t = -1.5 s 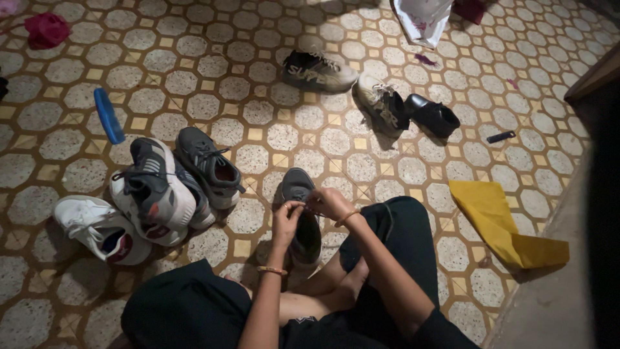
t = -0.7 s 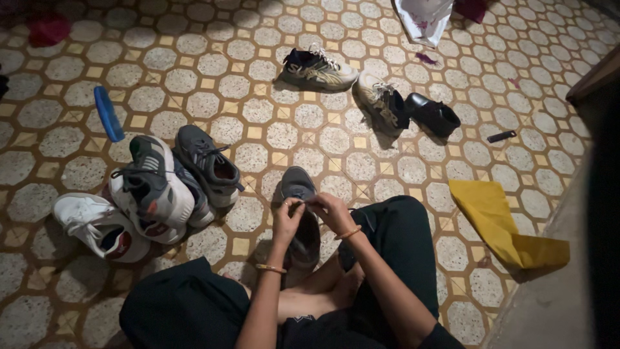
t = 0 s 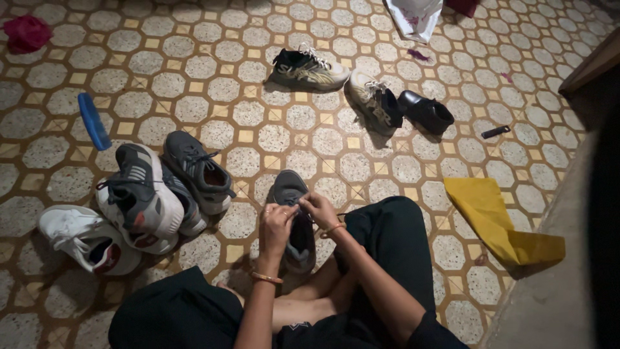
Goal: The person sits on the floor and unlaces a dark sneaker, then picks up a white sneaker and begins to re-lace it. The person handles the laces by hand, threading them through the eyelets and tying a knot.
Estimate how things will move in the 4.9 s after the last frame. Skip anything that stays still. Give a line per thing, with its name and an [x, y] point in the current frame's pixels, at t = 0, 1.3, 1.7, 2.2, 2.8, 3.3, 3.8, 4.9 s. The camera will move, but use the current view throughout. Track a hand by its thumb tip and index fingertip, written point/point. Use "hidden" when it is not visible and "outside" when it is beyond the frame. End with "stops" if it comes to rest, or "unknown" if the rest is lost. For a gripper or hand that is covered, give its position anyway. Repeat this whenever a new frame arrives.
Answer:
left hand: [295, 214]/[296, 207] [293, 212]/[299, 218] [296, 217]/[300, 219] [290, 207]/[288, 212] [299, 210]/[291, 214] [298, 214]/[285, 214] [296, 226]/[292, 227] [295, 217]/[290, 219]
right hand: [301, 201]/[300, 205] [305, 222]/[305, 217] [307, 224]/[310, 218] [308, 237]/[311, 232] [304, 231]/[302, 225] [322, 216]/[320, 222] [313, 223]/[311, 219] [304, 212]/[307, 212]

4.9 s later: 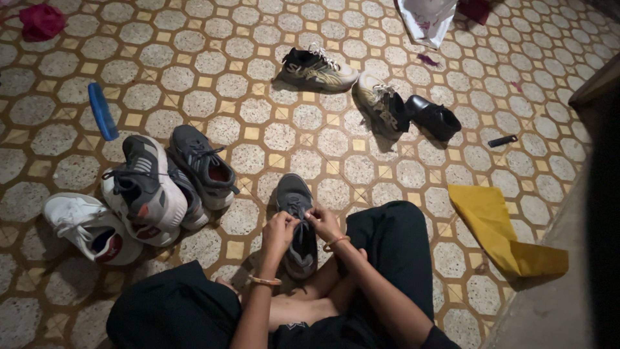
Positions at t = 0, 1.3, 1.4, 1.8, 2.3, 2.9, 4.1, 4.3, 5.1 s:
left hand: [297, 220]/[291, 221] [296, 209]/[291, 212] [300, 209]/[293, 214] [302, 209]/[297, 212] [296, 209]/[286, 207] [288, 217]/[287, 219] [298, 219]/[295, 213] [303, 214]/[298, 211] [296, 218]/[299, 206]
right hand: [306, 215]/[309, 215] [309, 221]/[319, 219] [301, 236]/[312, 229] [299, 234]/[307, 235] [309, 220]/[311, 217] [313, 225]/[311, 224] [305, 219]/[301, 209] [309, 220]/[309, 214] [299, 209]/[297, 209]

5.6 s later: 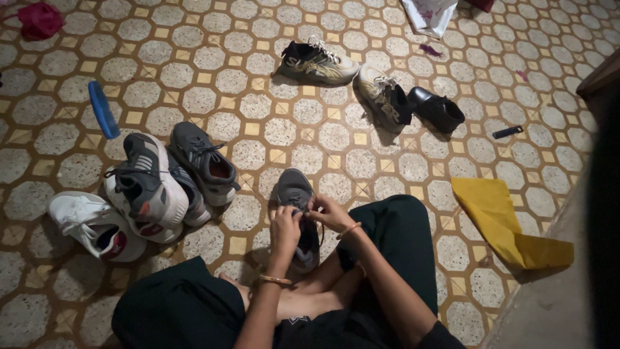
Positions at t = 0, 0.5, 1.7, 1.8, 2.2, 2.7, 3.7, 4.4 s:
left hand: [299, 212]/[295, 210] [301, 210]/[302, 220] [287, 212]/[284, 214] [276, 216]/[270, 204] [301, 222]/[299, 212] [307, 228]/[297, 209] [299, 219]/[297, 209] [297, 221]/[296, 201]
right hand: [306, 215]/[309, 209] [307, 220]/[313, 214] [324, 223]/[327, 213] [326, 218]/[328, 206] [311, 218]/[303, 204] stops

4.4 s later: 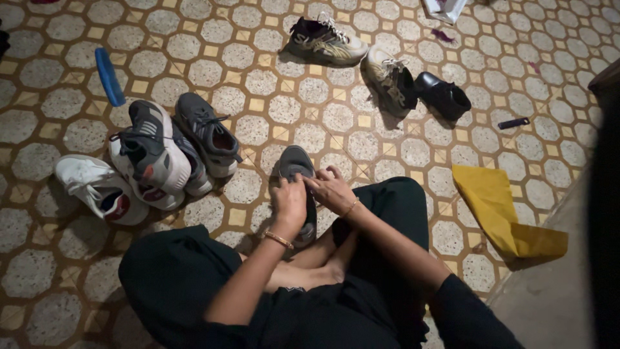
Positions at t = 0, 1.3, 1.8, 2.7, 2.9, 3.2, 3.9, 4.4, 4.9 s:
dark gray sneaker: [298, 194] [207, 117] [193, 120] stops
white and black sneaker: [390, 82] [390, 82] [390, 82] [390, 69] [369, 89] [311, 129] [309, 155] [306, 181] [304, 185]
left hand: [296, 194]/[296, 174] [213, 159]/[201, 160] [207, 131]/[192, 115] [260, 141]/[254, 131] [251, 136]/[245, 125] [241, 142]/[241, 135] [296, 162]/[292, 146] [270, 147]/[275, 157] [293, 168]/[284, 161]
right hand: [312, 193]/[302, 175] [340, 168]/[345, 153] [336, 168]/[338, 152] [401, 79]/[405, 79] [374, 107]/[377, 103] [314, 166]/[326, 157] [315, 146]/[312, 140] [345, 152]/[341, 153] [329, 165]/[330, 158]

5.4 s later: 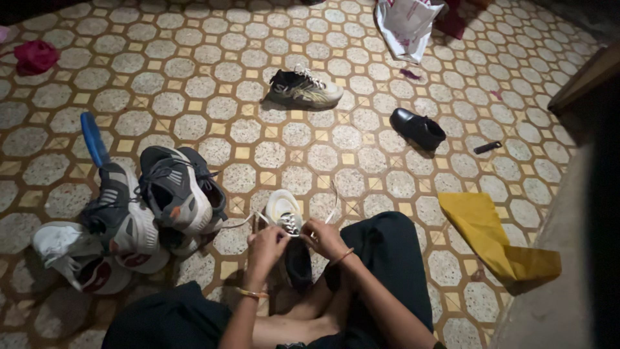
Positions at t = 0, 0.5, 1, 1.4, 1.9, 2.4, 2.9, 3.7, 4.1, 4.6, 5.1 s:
white and black sneaker: [291, 238] [291, 237] [276, 238] [274, 238] [283, 236] [286, 236] [287, 236] [287, 236] [286, 239] stops
left hand: [288, 238]/[283, 237] [277, 222]/[277, 219] [226, 222]/[210, 216] [275, 247]/[265, 242] [269, 237]/[262, 239] [288, 230]/[282, 228] [295, 235]/[294, 230] [287, 222]/[285, 218] [285, 246]/[274, 244] [287, 242]/[278, 239] [289, 240]/[280, 239]
right hand: [301, 238]/[305, 234] [306, 227]/[302, 226] [365, 200]/[367, 197] [277, 248]/[289, 241] [302, 237]/[307, 236] [303, 241]/[305, 239] [302, 239]/[304, 237] [302, 239]/[306, 238] [294, 243]/[297, 231] [307, 237]/[305, 219] [346, 202]/[347, 201]

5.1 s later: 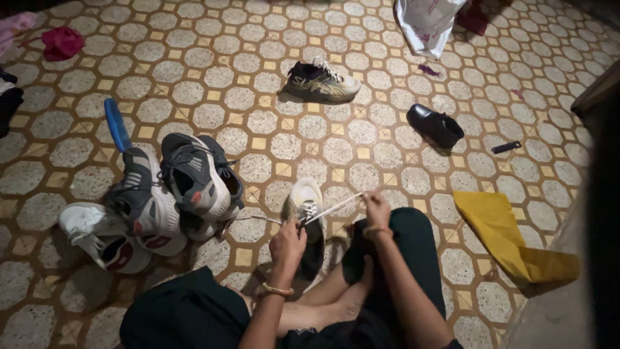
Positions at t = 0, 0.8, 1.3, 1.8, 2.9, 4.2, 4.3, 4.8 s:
left hand: [303, 229]/[295, 227] [308, 223]/[300, 213] [311, 215]/[307, 213] [306, 210]/[303, 208] [320, 216]/[316, 210] [305, 224]/[298, 219] stops
right hand: [362, 193]/[362, 193] [340, 207]/[347, 199] [319, 216]/[325, 215] [324, 216]/[322, 219] [325, 217]/[329, 220] [331, 208]/[333, 199] [326, 208]/[327, 202] [349, 198]/[352, 194]

